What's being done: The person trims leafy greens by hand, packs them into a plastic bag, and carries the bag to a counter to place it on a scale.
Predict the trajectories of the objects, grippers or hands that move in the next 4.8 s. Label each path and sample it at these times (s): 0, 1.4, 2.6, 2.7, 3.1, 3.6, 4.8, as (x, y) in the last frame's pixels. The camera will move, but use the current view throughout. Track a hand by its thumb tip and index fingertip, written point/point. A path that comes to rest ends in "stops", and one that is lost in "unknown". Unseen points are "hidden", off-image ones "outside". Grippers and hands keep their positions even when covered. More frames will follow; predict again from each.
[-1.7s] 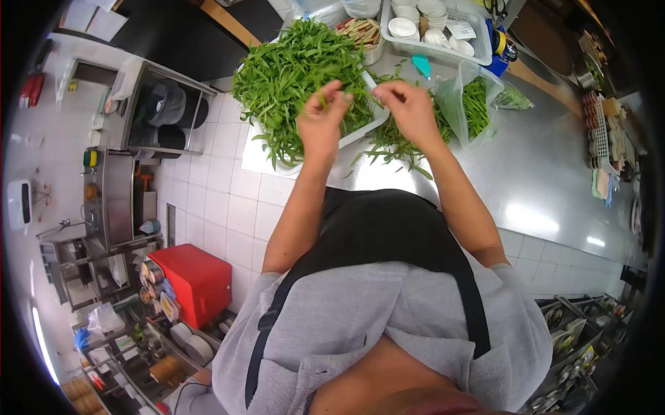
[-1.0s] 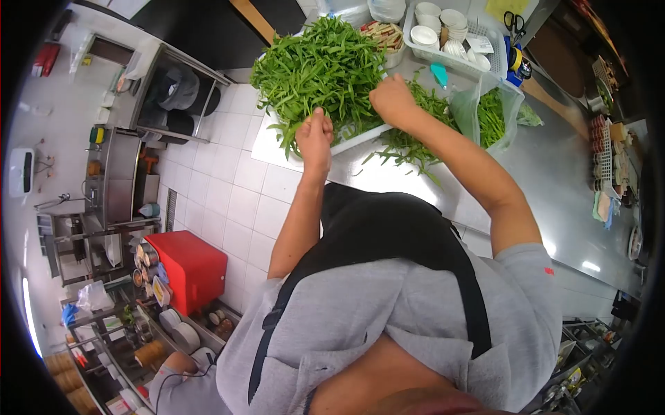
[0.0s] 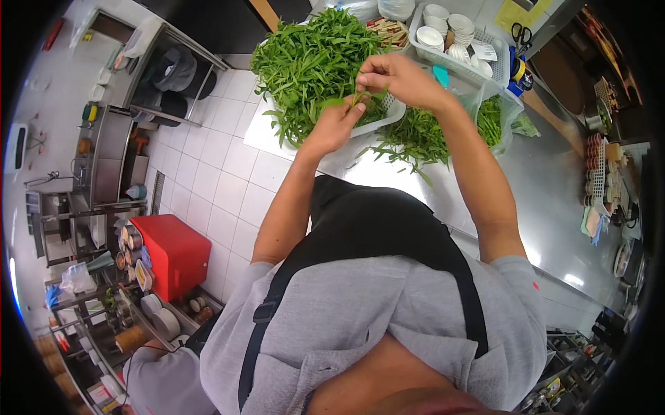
small bunch of water spinach: (348, 100) (343, 105) (353, 108) (353, 109) (360, 102) (421, 75) hidden
left hand: (361, 104)/(368, 103) (342, 93)/(360, 97) (381, 99)/(384, 99) (381, 100)/(383, 100) (384, 96)/(386, 97) (434, 86)/(444, 79) (481, 111)/(498, 90)
right hand: (361, 81)/(363, 83) (394, 81)/(389, 71) (394, 107)/(395, 102) (395, 107)/(396, 101) (392, 108)/(393, 101) (424, 106)/(424, 98) (487, 116)/(488, 113)

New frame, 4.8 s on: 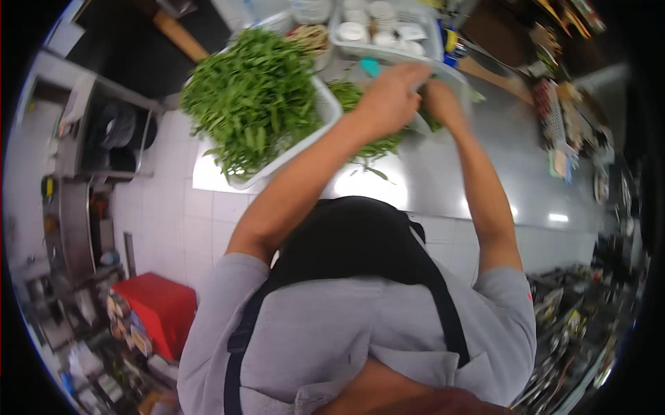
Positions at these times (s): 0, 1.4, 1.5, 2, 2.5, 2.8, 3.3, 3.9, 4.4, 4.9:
clear plastic bag of trimmed greens: (442, 102) (425, 104) stops
handful of water spinach sprigs: hidden (277, 103) (274, 105) (265, 111) (278, 95) (267, 104) (255, 109) (295, 123) (279, 108) (280, 116)
left hand: (417, 94)/(430, 68) (293, 110)/(283, 99) (286, 109)/(281, 101) (270, 121)/(259, 110) (292, 108)/(294, 105) (275, 98)/(279, 95) (252, 104)/(259, 105) (304, 129)/(297, 125) (287, 103)/(280, 98) (284, 107)/(292, 104)
right hand: (426, 95)/(426, 91) (277, 94)/(281, 94) (287, 69)/(292, 63) (307, 99)/(309, 99) (306, 94)/(306, 93) (343, 96)/(343, 86) (320, 103)/(321, 103) (345, 94)/(342, 92) (327, 96)/(323, 91) (332, 123)/(329, 116)

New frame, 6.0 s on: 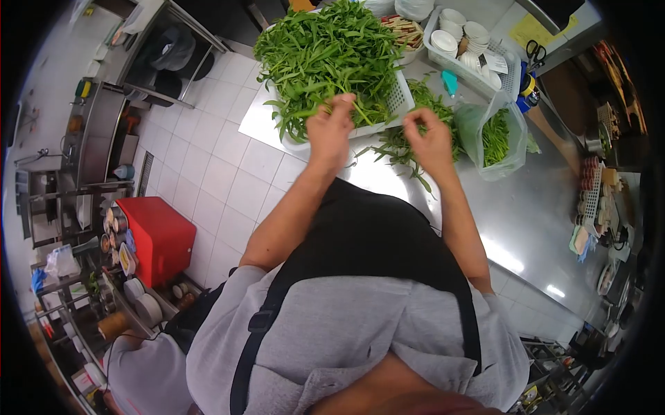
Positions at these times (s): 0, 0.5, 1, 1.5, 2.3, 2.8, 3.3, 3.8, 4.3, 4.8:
black swing door with metal handle: outside outside outside outside outside outside outside outside outside (120, 68)
handful of water spinach sprigs: (338, 104) (327, 107) (304, 107) (341, 110) (334, 107) (305, 105) (206, 120) (193, 138) (191, 146) (127, 87)
left hand: (346, 99)/(350, 100) (346, 102)/(349, 103) (328, 102)/(330, 97) (333, 113)/(338, 101) (345, 98)/(340, 101) (308, 93)/(309, 93) (214, 119)/(215, 121) (197, 144)/(199, 145) (196, 149)/(196, 150) (129, 93)/(125, 89)
right hand: (406, 122)/(408, 118) (373, 117)/(375, 111) (372, 118)/(371, 109) (376, 115)/(377, 114) (357, 107)/(355, 106) (327, 102)/(328, 100) (214, 55)/(222, 52) outside outside outside

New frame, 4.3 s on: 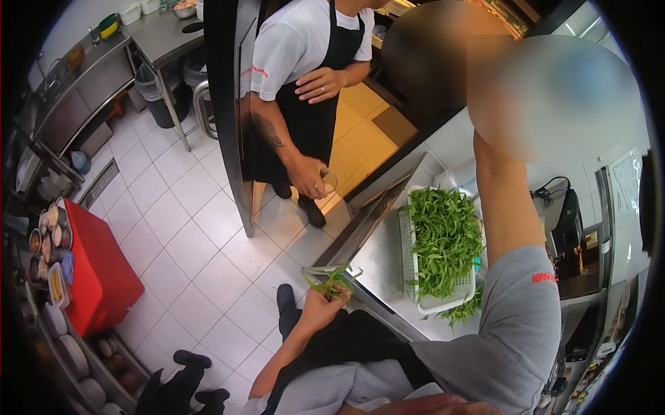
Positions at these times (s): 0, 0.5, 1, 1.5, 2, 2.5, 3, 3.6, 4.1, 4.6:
black swing door with metal handle: (226, 88) (252, 78) (316, 68) (340, 68) (377, 69) (384, 65) stops
handful of water spinach sprigs: (330, 283) (291, 144) (340, 164) (358, 175) (362, 183) stops
left hand: (347, 294)/(343, 294) (289, 159)/(286, 143) (318, 164)/(319, 156) (344, 175)/(344, 169) stops
right hand: (471, 83)/(469, 75) (470, 92)/(470, 65) (458, 90)/(459, 73) (460, 248)/(456, 210) (413, 298)/(415, 270) (390, 302)/(394, 275) (376, 295)/(380, 269) (368, 287)/(371, 263) (362, 286)/(364, 262) (353, 272)/(355, 249)

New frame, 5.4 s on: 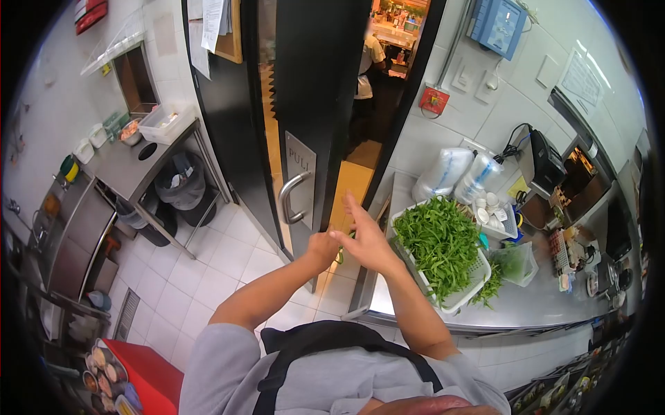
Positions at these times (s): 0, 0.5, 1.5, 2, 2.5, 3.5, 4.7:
black swing door with metal handle: (312, 130) (279, 131) (532, 236) stops
clear plastic bag of trimmed greens: (514, 264) (514, 264) (514, 264) (514, 264) (514, 264) (527, 260) (533, 263)
handful of water spinach sprigs: (341, 249) (366, 250) (428, 251) (487, 269) (526, 262) hidden hidden
left hand: (332, 243)/(332, 239) (324, 258)/(327, 247) (436, 253)/(436, 249) (492, 267)/(494, 263) (523, 268)/(523, 261) (532, 253)/(540, 240) (467, 283)/(464, 285)
right hand: (335, 233)/(351, 191) (306, 252)/(316, 202) (445, 259)/(442, 260) (497, 275)/(495, 276) (527, 273)/(527, 269) (517, 256)/(515, 254) (484, 265)/(479, 263)

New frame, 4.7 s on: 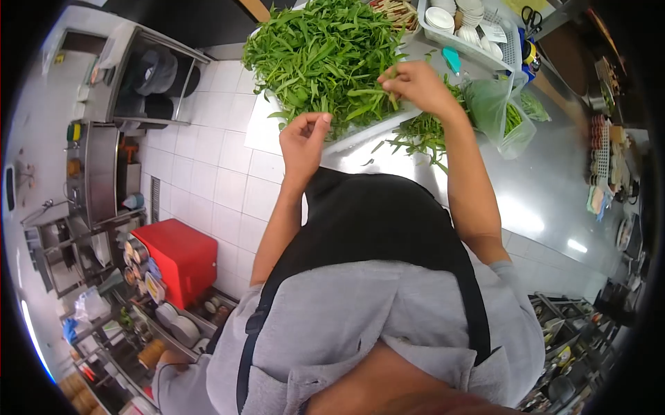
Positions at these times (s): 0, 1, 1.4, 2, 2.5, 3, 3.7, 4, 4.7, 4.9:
leafy water spinach stems: (374, 95) (374, 87) (335, 96) (300, 103) (370, 84) (375, 79) (355, 94) (369, 87) (343, 75) (360, 87)
left hand: (326, 117)/(328, 119) (377, 90)/(379, 85) (345, 86)/(346, 82) (317, 99)/(320, 91) (388, 101)/(384, 93) (377, 92)/(381, 90) (351, 92)/(366, 87) (380, 99)/(379, 94) (353, 88)/(354, 82) (369, 104)/(372, 99)
right hand: (386, 87)/(384, 83) (399, 96)/(392, 83) (421, 81)/(419, 77) (392, 81)/(391, 75) (397, 71)/(395, 71) (394, 83)/(395, 83) (408, 83)/(405, 84) (394, 96)/(394, 94) (436, 90)/(441, 80) (430, 78)/(430, 55)

